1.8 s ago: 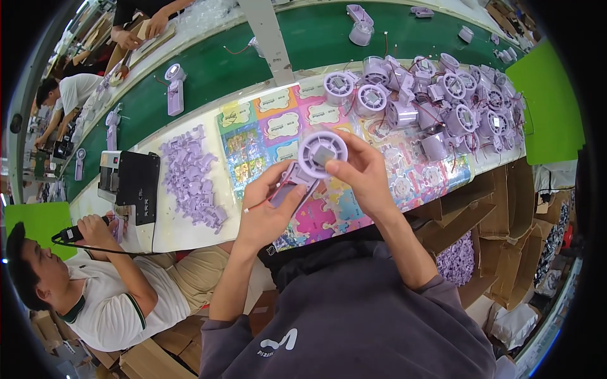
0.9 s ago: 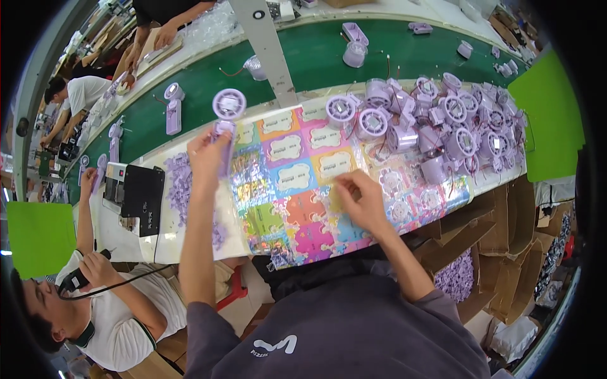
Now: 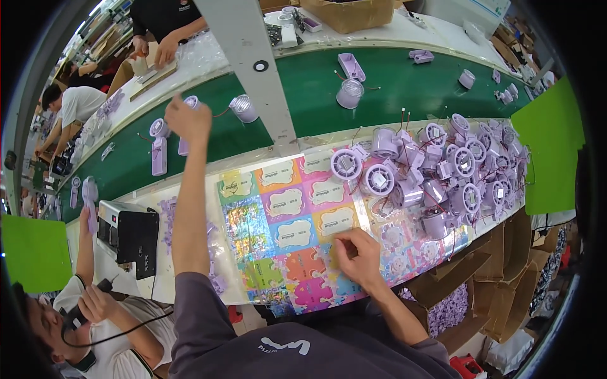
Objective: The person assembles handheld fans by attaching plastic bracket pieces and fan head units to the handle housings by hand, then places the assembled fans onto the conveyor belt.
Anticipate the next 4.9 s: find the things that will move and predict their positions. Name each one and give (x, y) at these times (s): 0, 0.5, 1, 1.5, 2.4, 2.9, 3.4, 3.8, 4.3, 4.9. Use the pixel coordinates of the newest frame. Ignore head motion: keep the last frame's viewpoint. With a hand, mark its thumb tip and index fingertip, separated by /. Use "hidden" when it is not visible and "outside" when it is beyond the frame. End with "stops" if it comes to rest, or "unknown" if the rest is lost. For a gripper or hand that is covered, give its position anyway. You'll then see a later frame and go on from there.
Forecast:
purple fan head: (244, 108) (213, 127) (270, 276) (262, 272) (261, 264) (294, 279) (317, 280) (375, 224) stops
purple fan head: (349, 94) (349, 94) (349, 94) (349, 94) (349, 94) (349, 94) (349, 94) (349, 94) (293, 104) (254, 296)
small purple bracket: hidden hidden hidden hidden (283, 248) (308, 260) (329, 257) (393, 213) stops
left hand: (205, 102)/(182, 92) (232, 117)/(225, 107) (281, 265)/(269, 251) (253, 253)/(258, 241) (243, 246)/(257, 237) (294, 258)/(295, 251) (317, 254)/(318, 254) (247, 120)/(243, 112) (293, 107)/(286, 87) (280, 272)/(246, 252)
right hand: (339, 241)/(340, 238) (337, 236)/(338, 235) (249, 223)/(247, 216) (222, 207)/(210, 194) (287, 252)/(286, 238) (309, 264)/(308, 243) (329, 258)/(327, 247) (391, 216)/(394, 205) (393, 217)/(398, 211) (365, 241)/(376, 239)

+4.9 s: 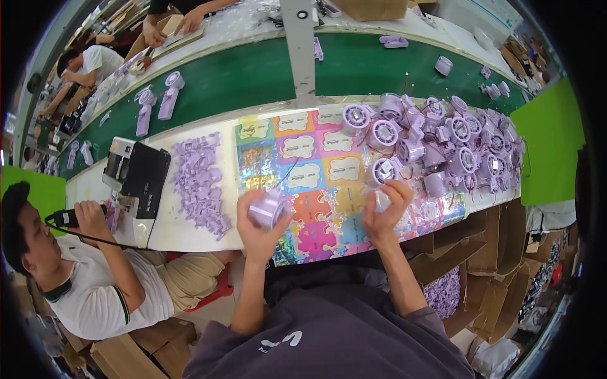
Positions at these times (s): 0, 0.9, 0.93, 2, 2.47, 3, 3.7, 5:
purple fan head: (267, 209) (181, 200) (180, 203) (288, 223) (299, 223) (314, 189) (330, 169) (339, 201)
purple handle housing: (318, 49) (318, 49) (318, 49) (318, 49) (318, 49) (318, 49) hidden (295, 199)
small purple bracket: hidden (238, 195) (239, 194) (307, 208) (312, 203) (325, 175) hidden (313, 199)
left hand: (287, 212)/(257, 188) (182, 192)/(175, 187) (180, 196)/(172, 191) (296, 217)/(294, 198) (305, 205)/(305, 204) (301, 184)/(302, 172) (264, 62)/(272, 49) (304, 213)/(299, 182)
right hand: (370, 191)/(382, 185) (239, 206)/(239, 183) (238, 205)/(240, 182) (309, 210)/(306, 197) (314, 207)/(313, 198) (304, 210)/(318, 186) (316, 190)/(330, 165) (328, 210)/(323, 176)

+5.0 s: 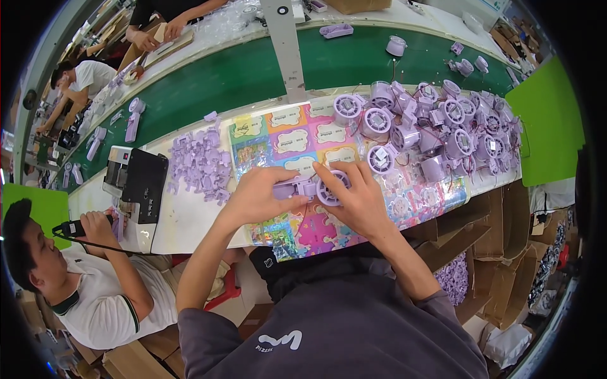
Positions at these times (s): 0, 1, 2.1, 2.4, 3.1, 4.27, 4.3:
purple fan head: (380, 159) (380, 159) (380, 159) (380, 159) (382, 159) (375, 191) (375, 192)
purple fan head: (332, 188) (244, 62) hidden hidden (194, 71) stops
purple handle housing: (289, 189) (234, 89) (214, 91) (209, 92) stops
purple handle housing: (337, 30) (337, 30) (318, 30) (301, 28) (306, 170) (334, 194) (334, 195)
small purple bracket: (392, 149) (392, 149) (392, 149) (392, 149) (393, 148) (351, 194) (351, 195)
small purple bracket: (307, 189) (239, 74) hidden hidden (192, 82) stops
left hand: (302, 205)/(294, 175) (234, 78)/(227, 86) (307, 43)/(300, 23) (292, 42)/(281, 27) (314, 194)/(291, 165) (328, 210)/(334, 180) (330, 210)/(335, 181)
right hand: (326, 201)/(317, 167) (328, 194)/(327, 178) (322, 205)/(325, 194) (324, 203)/(326, 192) (367, 177)/(381, 154) (372, 210)/(353, 189) (373, 210)/(352, 191)

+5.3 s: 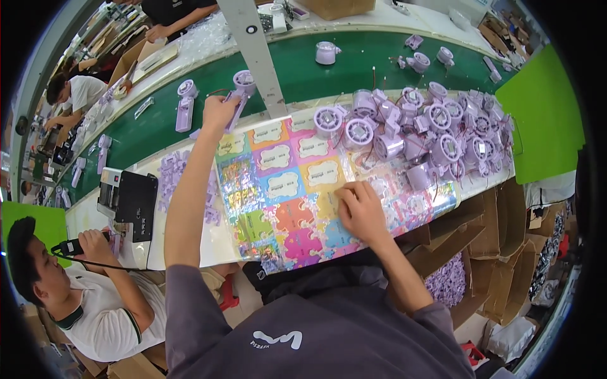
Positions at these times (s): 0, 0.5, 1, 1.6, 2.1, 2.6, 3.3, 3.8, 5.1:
purple fan head: (245, 81) (236, 67) (223, 72) stops
purple fan head: (325, 53) (325, 53) (325, 53) (325, 53) (325, 53) (312, 50) (326, 69) (288, 193) (299, 228)
purple handle housing: (234, 110) (236, 93) (220, 99) stops
small purple bracket: (240, 95) (236, 78) (222, 84) stops
small purple bracket: (195, 135) (195, 135) (201, 139) (207, 144) (343, 197) (352, 193) (355, 180) (351, 185) (317, 213)
left hand: (238, 98)/(234, 108) (237, 88)/(232, 94) (206, 136)/(203, 137) (210, 150)/(203, 147) (341, 207)/(353, 174) (312, 60)/(302, 44) (311, 63)/(306, 53) (288, 186)/(288, 167) (304, 215)/(305, 207)
right hand: (343, 202)/(342, 193) (344, 201)/(343, 192) (344, 199)/(345, 191) (343, 199)/(345, 191) (337, 209)/(344, 188) (339, 196)/(346, 189) (350, 189)/(352, 176) (350, 193)/(353, 177) (314, 224)/(318, 202)

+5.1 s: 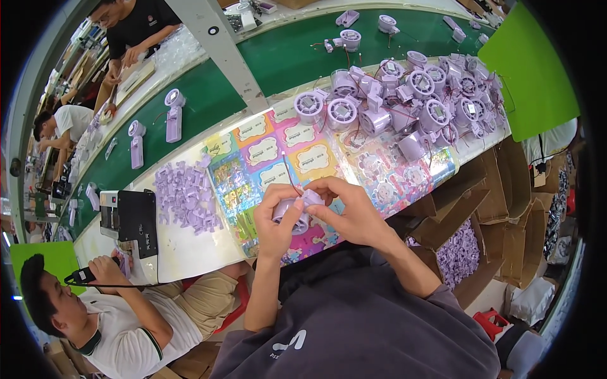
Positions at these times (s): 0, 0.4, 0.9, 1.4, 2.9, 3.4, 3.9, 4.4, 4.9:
purple fan head: (292, 215) (285, 227) (220, 113) (210, 100) (212, 95) (189, 106) stops
purple fan head: (350, 40) (350, 40) (350, 40) (320, 42) (324, 44) (314, 175) (317, 188) (298, 192) (296, 198)
small purple bracket: (311, 198) (295, 209) (218, 99) (223, 94) (214, 86) (205, 90) (192, 95) stops
small purple bracket: (328, 45) (328, 45) (328, 45) (328, 45) (317, 54) (330, 83) (346, 120) (362, 167) (316, 183)
left hand: (300, 202)/(300, 195) (277, 211)/(285, 208) (205, 98)/(209, 102) (216, 93)/(201, 94) (222, 98)/(201, 90) (195, 84)/(182, 80) (322, 191)/(316, 167) (301, 175)/(302, 176) (302, 184)/(294, 183)
right hand: (311, 210)/(311, 188) (295, 220)/(291, 197) (331, 148)/(322, 123) (322, 47)/(315, 39) (325, 57)/(326, 36) (333, 182)/(309, 158) (344, 175)/(356, 166) (359, 169)/(363, 159) (319, 185)/(322, 175)

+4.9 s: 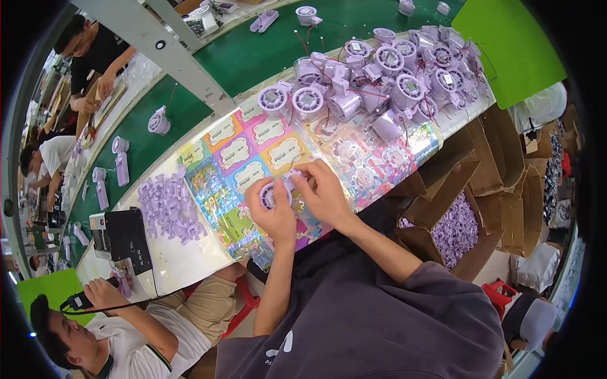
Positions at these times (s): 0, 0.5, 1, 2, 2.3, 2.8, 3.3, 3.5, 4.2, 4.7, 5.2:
purple fan head: (274, 195) (282, 207) (294, 220) (319, 163) (317, 163) (322, 156) (318, 151) stops
purple fan head: (306, 16) (306, 16) (306, 16) (306, 16) (306, 16) (306, 16) (265, 25) (275, 30) (264, 24) (216, 207) (216, 233)
purple handle housing: (264, 21) (264, 21) (264, 21) (248, 27) (247, 25) (263, 142) (243, 174) (242, 175) (250, 170) stops
small purple bracket: (293, 177) (299, 191) (306, 204) (335, 150) (333, 148) (339, 142) (336, 139) (336, 139) (336, 139) hidden hidden
left hand: (278, 180)/(271, 180) (290, 193)/(284, 185) (295, 208)/(293, 201) (241, 41)/(224, 32) (246, 36)/(225, 28) (256, 171)/(240, 138) (224, 182)/(217, 156) (225, 180)/(218, 159) (228, 173)/(222, 160) (229, 200)/(215, 182) (228, 226)/(216, 214)
right hand: (296, 179)/(298, 168) (297, 196)/(298, 184) (303, 212)/(302, 201) (340, 149)/(344, 147) (339, 147)/(342, 145) (350, 149)/(353, 144) (273, 30)/(274, 22) (281, 29)/(274, 14) (282, 32)/(266, 12) (249, 200)/(209, 189) (192, 166)/(188, 161)

